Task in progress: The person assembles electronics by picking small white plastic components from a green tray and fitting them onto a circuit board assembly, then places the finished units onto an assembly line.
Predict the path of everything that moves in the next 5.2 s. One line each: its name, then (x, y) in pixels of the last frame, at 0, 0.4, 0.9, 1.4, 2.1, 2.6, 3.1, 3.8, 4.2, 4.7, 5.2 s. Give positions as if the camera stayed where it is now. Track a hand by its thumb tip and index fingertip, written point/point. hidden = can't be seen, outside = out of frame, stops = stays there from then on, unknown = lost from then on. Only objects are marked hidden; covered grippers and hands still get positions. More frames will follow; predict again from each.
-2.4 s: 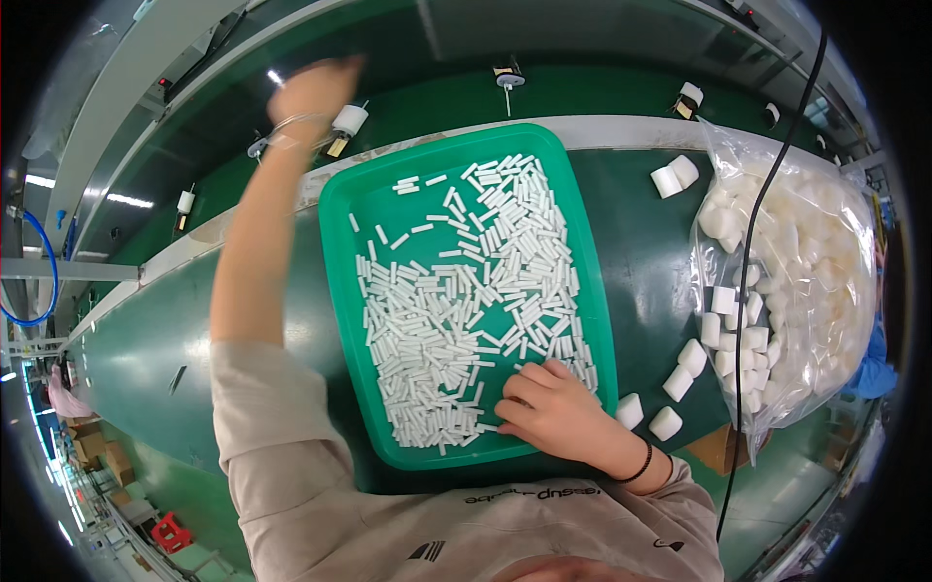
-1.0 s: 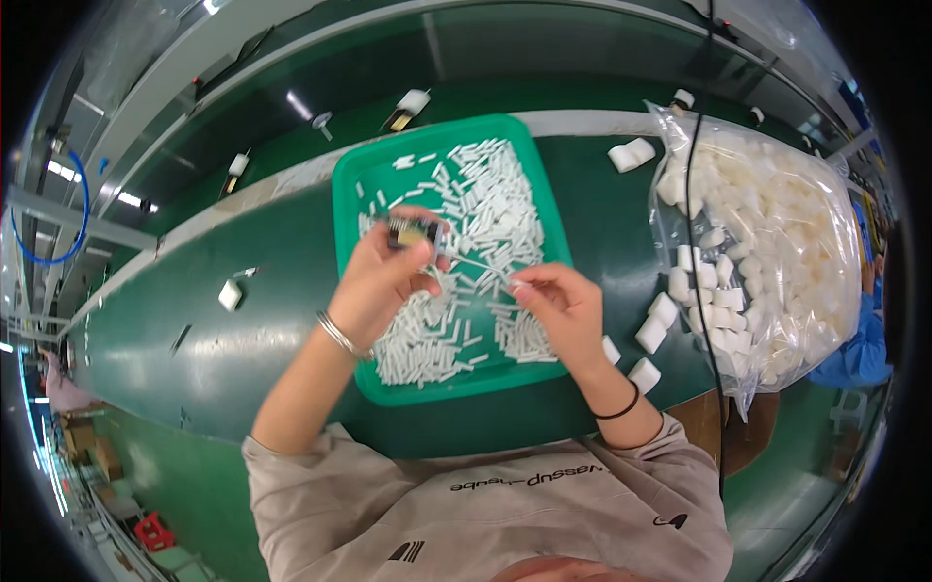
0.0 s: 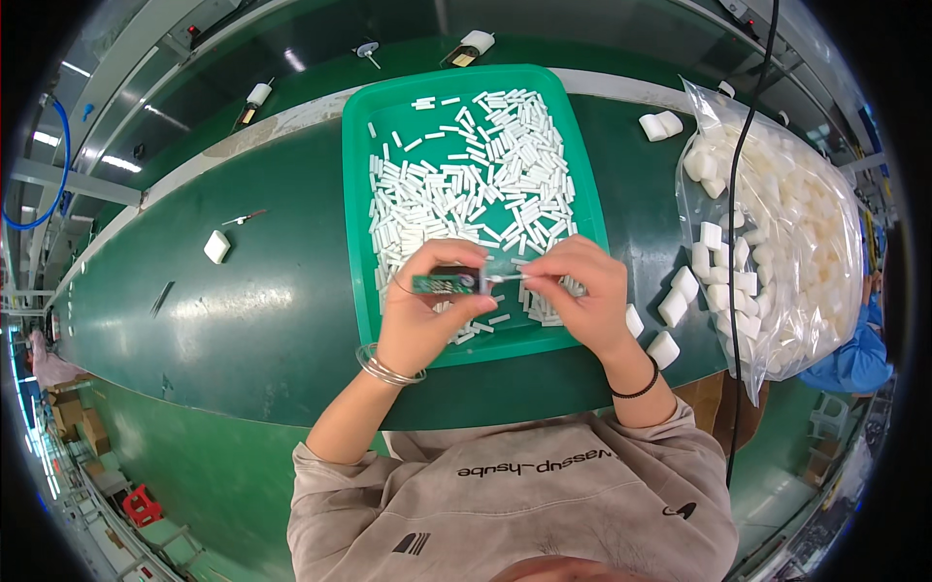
circuit board assembly: (449, 282) (485, 290) (468, 253) (435, 244) (438, 269) (457, 293) (248, 105) (342, 67) stops
circuit board assembly: (367, 51) (367, 51) (367, 51) (367, 51) (367, 51) (367, 51) (367, 51) (367, 51) (543, 6) (434, 133) (432, 241)
white foam block: hidden hidden hidden (611, 215) (525, 261) (518, 294) (261, 80) (360, 56) stops
small white tube: (511, 276) (524, 300) (512, 269) (499, 236) (489, 268) hidden hidden hidden hidden hidden hidden
left hand: (496, 302)/(478, 262) (519, 322)/(505, 282) (516, 277)/(502, 243) (489, 263)/(473, 223) (475, 292)/(449, 249) (498, 319)/(484, 279) (277, 121)/(273, 125) (523, 11)/(481, 10) (517, 31)/(493, 16) (461, 161)/(447, 117) (467, 268)/(439, 220)
right hand: (531, 284)/(532, 271) (539, 307)/(547, 293) (711, 240)/(726, 220) (623, 209)/(586, 204) (521, 280)/(531, 239) (504, 319)/(535, 299) (530, 297)/(534, 242) (527, 312)/(522, 293) (534, 306)/(535, 277) (545, 272)/(543, 257) (551, 273)/(552, 246)

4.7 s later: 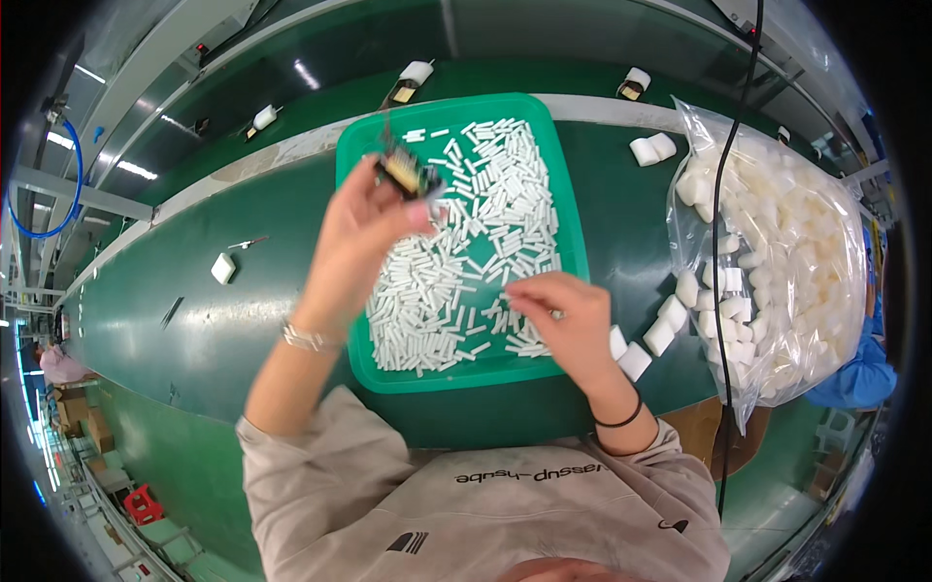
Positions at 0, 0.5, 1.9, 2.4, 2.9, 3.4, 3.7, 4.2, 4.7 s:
circuit board assembly: (408, 175) (400, 280) (432, 312) (426, 306) (409, 316) (439, 343) (442, 341) (200, 171) (215, 164)
circuit board assembly: (200, 124) (200, 124) (200, 124) (200, 124) (200, 124) (200, 124) (200, 124) (200, 124) (232, 144)
white foam block: (632, 361) (632, 361) (632, 361) (643, 298) (487, 311) (496, 345) (496, 335) (214, 157) (222, 148)
small white tube: (507, 297) (512, 301) (475, 327) (473, 310) (452, 312) hidden hidden hidden hidden
left hand: (428, 204)/(420, 157) (439, 303)/(415, 257) (465, 338)/(449, 295) (457, 328)/(443, 289) (438, 340)/(399, 301) (473, 363)/(456, 331) (471, 352)/(452, 331) (204, 163)/(182, 174) (292, 82)/(295, 57)
right hand: (522, 303)/(520, 289) (525, 305)/(526, 279) (626, 368)/(649, 341) (627, 311)/(652, 288) (486, 326)/(510, 278) (477, 370)/(503, 346) (481, 352)/(496, 328) (488, 348)/(476, 301) (495, 345)/(492, 328)

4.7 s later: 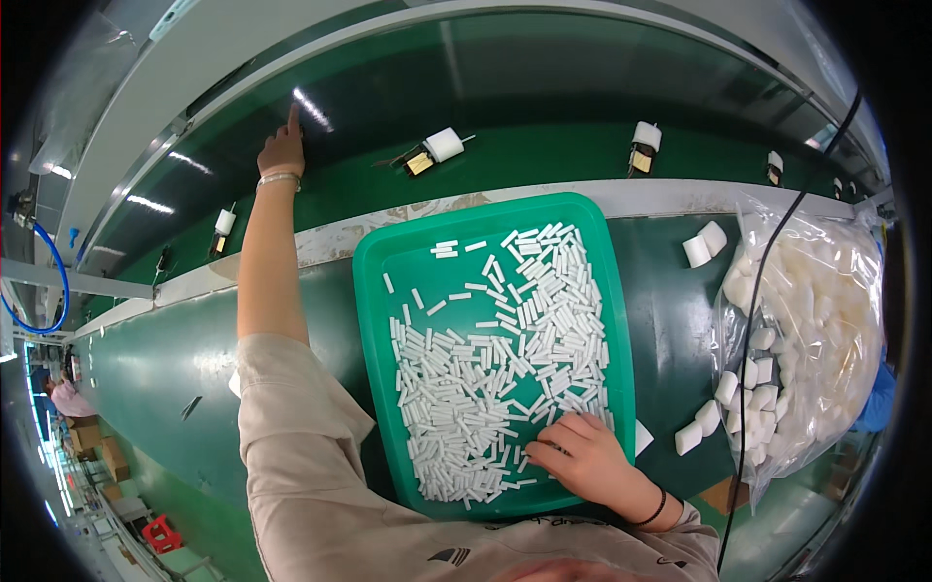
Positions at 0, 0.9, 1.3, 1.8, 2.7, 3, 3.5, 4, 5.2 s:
circuit board assembly: (301, 311) (485, 471) (511, 486) (514, 479) (502, 475) (502, 465) (495, 469) (517, 485) (210, 255)
white foam block: (725, 387) (725, 387) (725, 387) (725, 387) (725, 384) (724, 383) (566, 457) (566, 478) (205, 233)
small white tube: hidden (573, 423) (553, 440) (554, 457) (542, 448) (545, 436) (538, 447) hidden hidden
left hand: (297, 141)/(297, 112) (516, 451)/(486, 408) (538, 461)/(519, 431) (543, 469)/(528, 443) (533, 463)/(520, 436) (527, 452)/(516, 424) (518, 466)/(496, 436) (540, 490)/(540, 464) (268, 224)/(253, 216)
right hand: (540, 463)/(539, 452) (574, 431)/(573, 419) (573, 439)/(574, 433) (562, 462)/(570, 455) (709, 375)/(730, 360) (710, 374)/(725, 354) (571, 457)/(575, 434) (555, 490)/(580, 479) (606, 474)/(607, 477)

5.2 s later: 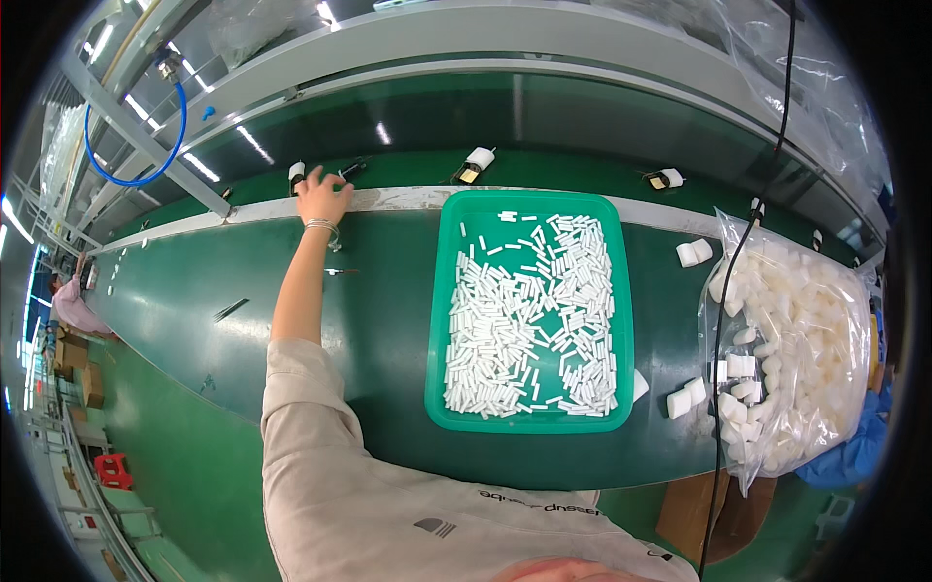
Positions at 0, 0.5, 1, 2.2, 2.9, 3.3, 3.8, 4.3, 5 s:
circuit board assembly: (349, 170) (354, 162) (365, 400) (519, 306) (535, 347) (547, 348) (540, 337) (530, 338) (520, 341)
white foam block: (696, 391) (696, 391) (696, 391) (696, 391) (696, 391) (696, 391) (693, 391) (669, 343) (579, 364)
small white tube: hidden hidden (579, 518) (573, 357) (556, 365) (563, 374) (553, 356) stops
left hand: (348, 190)/(336, 180) (362, 174)/(355, 166) (409, 253)/(407, 223) (525, 340)/(519, 296) (546, 379)/(545, 331) (551, 384)/(549, 324) (540, 371)/(537, 321) (539, 368)/(536, 331) (537, 374)/(531, 333)
right hand: (590, 491)/(591, 493) (606, 468)/(605, 474) (579, 497)/(577, 495) (579, 362)/(577, 352) (570, 386)/(559, 367) (569, 391)/(579, 373) (686, 391)/(704, 388) (663, 349)/(678, 340) (572, 377)/(584, 342)

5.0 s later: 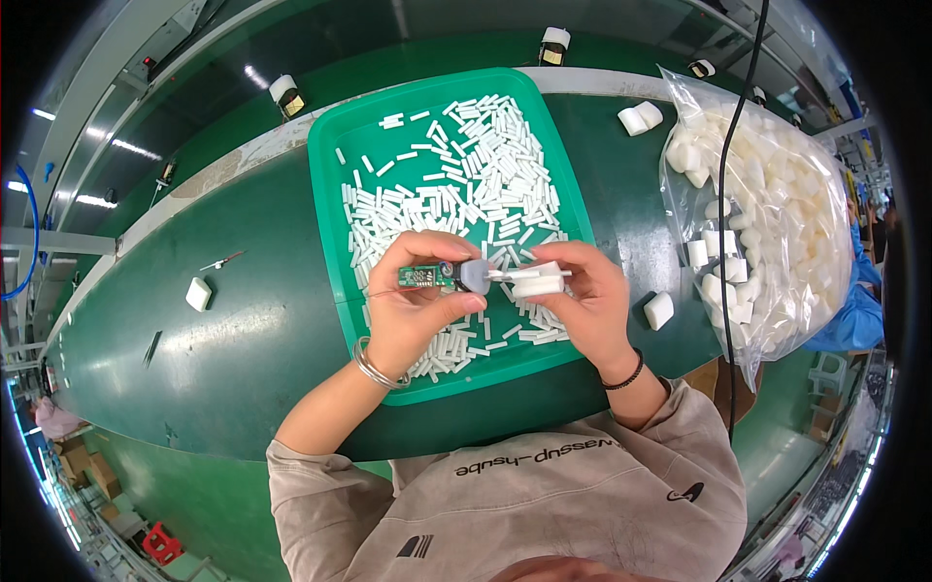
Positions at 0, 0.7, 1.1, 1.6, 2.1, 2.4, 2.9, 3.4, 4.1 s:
circuit board assembly: (443, 276) (476, 310) (430, 246) (155, 170) (262, 115) stops
circuit board assembly: (166, 175) (166, 175) (166, 175) (166, 175) (190, 82) (428, 211) (440, 250) (443, 246) (481, 287)
white foam block: (536, 281) (536, 311) (488, 239) (171, 159) stops
small white tube: hidden hidden hidden hidden (491, 300) (543, 265) (553, 270) (541, 281) (529, 294)
left hand: (484, 305)/(459, 254) (512, 336)/(487, 267) (467, 265)/(437, 194) (177, 154)/(145, 170) (262, 94)/(238, 86) (469, 239)/(447, 196) (469, 264)/(452, 228) (469, 266)/(452, 229) (515, 325)/(514, 278)
right hand: (530, 294)/(536, 247) (520, 337)/(540, 309) (509, 332)/(550, 222) (511, 303)/(506, 281) (511, 305)/(510, 296) (547, 280)/(544, 260) (549, 281)/(550, 266) (543, 288)/(542, 276) (537, 305)/(543, 291)

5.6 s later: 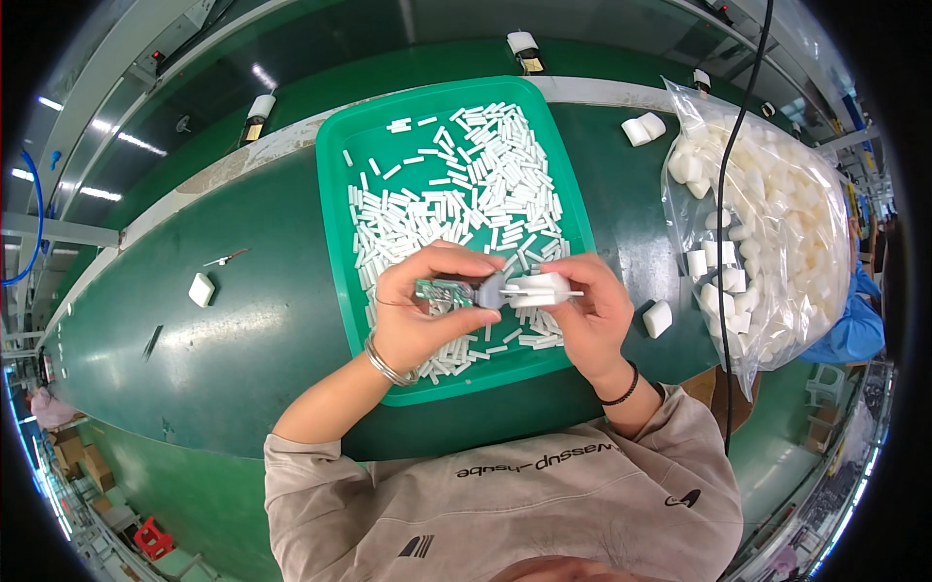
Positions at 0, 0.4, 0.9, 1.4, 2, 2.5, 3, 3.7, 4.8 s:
circuit board assembly: (459, 294) (474, 306) (471, 304) (472, 307) (189, 158) (167, 158) stops
circuit board assembly: (184, 125) (184, 125) (184, 125) (184, 125) (184, 125) (184, 125) (226, 19) (413, 70) (464, 277)
white foam block: (536, 290) (536, 307) (532, 305) (526, 307) (207, 138) (174, 139) stops
left hand: (495, 317)/(486, 271) (507, 335)/(506, 289) (505, 331)/(504, 291) (510, 327)/(507, 289) (207, 149)/(194, 154) (266, 79)/(248, 83) (300, 65)/(277, 57) (385, 110)/(361, 78) (502, 307)/(488, 268)
right hand: (538, 300)/(549, 265) (523, 335)/(562, 294) (520, 328)/(560, 309) (522, 318)/(556, 291) (490, 341)/(483, 267) (502, 333)/(488, 305) (505, 336)/(493, 320) (520, 297)/(520, 282) (534, 289)/(538, 279)

